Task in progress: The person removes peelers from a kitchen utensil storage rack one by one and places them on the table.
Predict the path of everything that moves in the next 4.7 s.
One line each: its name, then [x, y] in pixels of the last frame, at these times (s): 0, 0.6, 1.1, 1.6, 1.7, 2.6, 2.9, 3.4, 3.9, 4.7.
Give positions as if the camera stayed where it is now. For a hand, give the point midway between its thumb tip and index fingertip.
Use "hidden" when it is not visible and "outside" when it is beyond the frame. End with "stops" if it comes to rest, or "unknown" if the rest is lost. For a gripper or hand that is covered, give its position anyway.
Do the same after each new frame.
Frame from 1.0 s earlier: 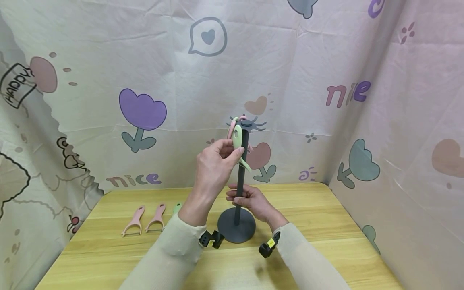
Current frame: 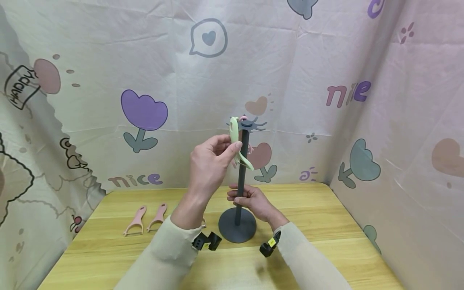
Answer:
green Y-shaped peeler: [236, 143] [224, 145] [198, 156] [185, 178] [186, 182] [196, 226] [197, 233] [199, 245] stops
left hand: [234, 141] [221, 143] [195, 155] [182, 178] [181, 183] [190, 227] [191, 235] [193, 244] stops

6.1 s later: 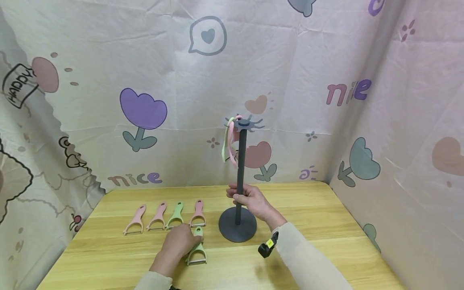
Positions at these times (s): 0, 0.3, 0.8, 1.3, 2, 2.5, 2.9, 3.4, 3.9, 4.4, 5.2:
left hand: [192, 244] [192, 244] [192, 244] [192, 244] [187, 221] [191, 212] [194, 204] [206, 190] [219, 162] [227, 148] [231, 147]

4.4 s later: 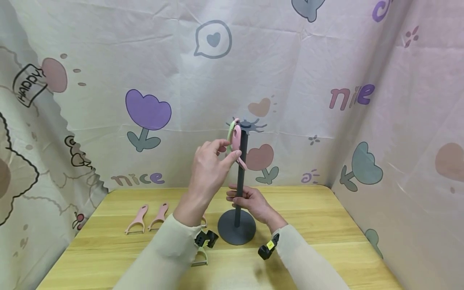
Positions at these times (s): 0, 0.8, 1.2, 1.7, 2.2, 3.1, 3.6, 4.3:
pink Y-shaped peeler: [236, 147] [237, 147] [238, 147] [237, 145] [235, 145] [234, 149] [226, 158] [205, 177]
left hand: [231, 149] [234, 148] [235, 148] [234, 147] [232, 147] [231, 149] [221, 158] [200, 178]

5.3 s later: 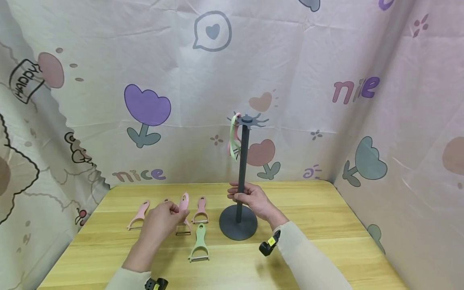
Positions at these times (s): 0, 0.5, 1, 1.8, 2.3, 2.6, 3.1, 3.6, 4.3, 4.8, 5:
pink Y-shaped peeler: [183, 214] [177, 234] [175, 243] stops
left hand: [177, 216] [171, 234] [171, 240] [169, 241] [170, 242] [170, 242] [170, 242] [170, 242] [170, 225] [189, 196] [202, 178]

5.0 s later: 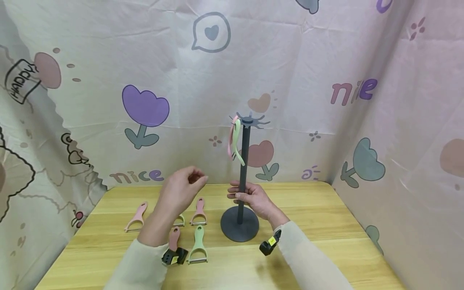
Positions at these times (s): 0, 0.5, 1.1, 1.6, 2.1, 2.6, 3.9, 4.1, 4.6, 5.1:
green Y-shaped peeler: [236, 142] [236, 142] [237, 142] [237, 142] [235, 141] [235, 139] [228, 146] [227, 148] [222, 157] [214, 165]
left hand: [200, 179] [222, 150] [232, 143] [233, 142] [233, 141] [233, 139] [225, 146] [224, 148] [218, 156] [211, 166]

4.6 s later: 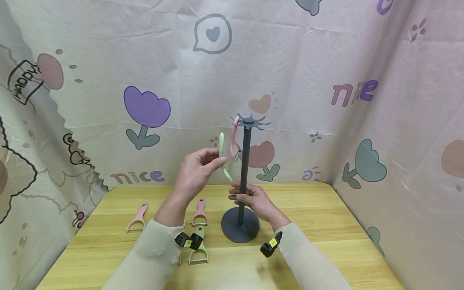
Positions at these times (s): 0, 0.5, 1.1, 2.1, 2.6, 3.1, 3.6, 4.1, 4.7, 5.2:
green Y-shaped peeler: [223, 157] [215, 165] [200, 181] [168, 218] [155, 239] [151, 247] stops
left hand: [219, 157] [211, 166] [195, 184] [162, 223] [151, 233] [145, 227] [147, 243] stops

